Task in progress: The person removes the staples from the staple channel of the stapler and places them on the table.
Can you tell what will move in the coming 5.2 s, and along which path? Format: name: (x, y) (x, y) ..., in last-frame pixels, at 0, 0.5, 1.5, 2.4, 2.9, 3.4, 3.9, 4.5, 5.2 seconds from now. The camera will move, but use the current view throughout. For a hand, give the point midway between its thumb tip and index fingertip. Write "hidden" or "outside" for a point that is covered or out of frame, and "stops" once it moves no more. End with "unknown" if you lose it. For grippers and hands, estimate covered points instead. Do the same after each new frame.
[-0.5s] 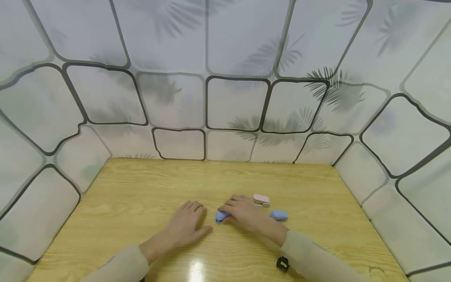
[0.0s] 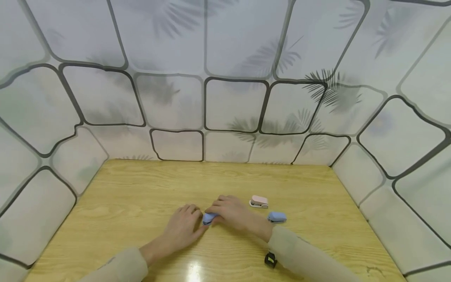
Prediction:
right hand: (208, 218) (204, 217) (205, 217) (205, 214) (206, 210) (212, 203) (217, 200) (216, 200) (212, 208)

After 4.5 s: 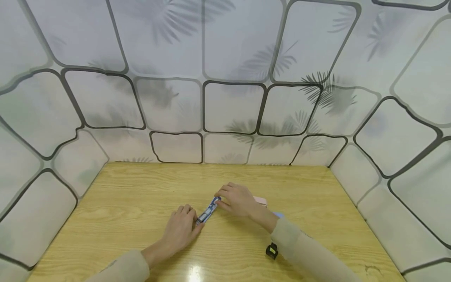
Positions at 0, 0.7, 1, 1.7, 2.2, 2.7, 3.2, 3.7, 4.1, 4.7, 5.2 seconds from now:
right hand: (215, 200) (211, 208) (207, 214) (202, 216) (197, 215) (198, 215) (209, 217) (205, 224) (205, 223) (215, 211) (236, 198)

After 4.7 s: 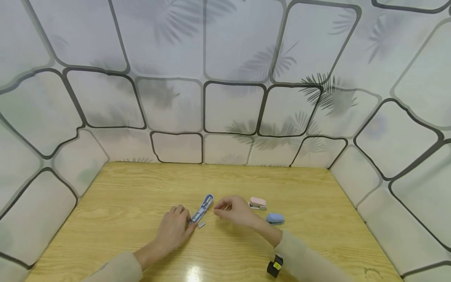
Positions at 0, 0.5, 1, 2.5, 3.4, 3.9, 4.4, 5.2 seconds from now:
small pink stapler: (258, 203) (256, 203) (254, 204) (247, 207) (226, 224) (223, 225) stops
left hand: (193, 224) (193, 225) (193, 224) (192, 222) (217, 229) (218, 230) (219, 228) (219, 232)
right hand: (214, 211) (236, 199) (249, 198) (247, 205) (226, 220) (223, 223) stops

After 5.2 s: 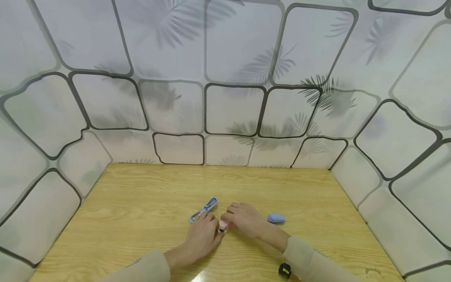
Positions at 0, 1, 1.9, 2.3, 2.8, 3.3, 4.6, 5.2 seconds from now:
small pink stapler: (223, 226) (228, 222) stops
right hand: (224, 223) (230, 213) (238, 208) (240, 203) (236, 209) (228, 219) (224, 225) (232, 219)

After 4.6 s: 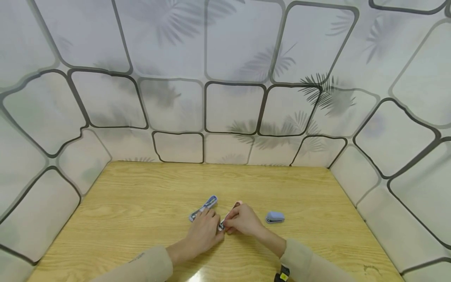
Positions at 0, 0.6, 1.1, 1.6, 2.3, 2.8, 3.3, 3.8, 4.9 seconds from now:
small blue stapler: (276, 217) (276, 217) (276, 217) (276, 217) (276, 217) (276, 217) (276, 216) (276, 217) (266, 225)
silver strip of staples: hidden (231, 219) (237, 224) (233, 233) (232, 234) (232, 234) (232, 234) (232, 234) hidden
left hand: (220, 229) (220, 228) (221, 229) (220, 229) (221, 229) (221, 229) (221, 229) (221, 229) (249, 238)
right hand: (224, 223) (232, 218) (238, 222) (233, 231) (239, 223) (259, 209) (272, 212) (275, 218) (267, 224)

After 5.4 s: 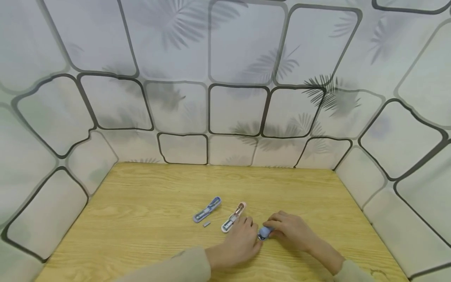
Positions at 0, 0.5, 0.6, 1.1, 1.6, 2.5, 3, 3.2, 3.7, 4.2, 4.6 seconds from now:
small blue stapler: (265, 233) (266, 232) (266, 232) (266, 233) (268, 232) (271, 226) stops
right hand: (266, 230) (266, 232) (266, 233) (265, 234) (267, 229) (276, 217) (278, 216) (280, 211) (277, 210) (270, 225) (266, 231)

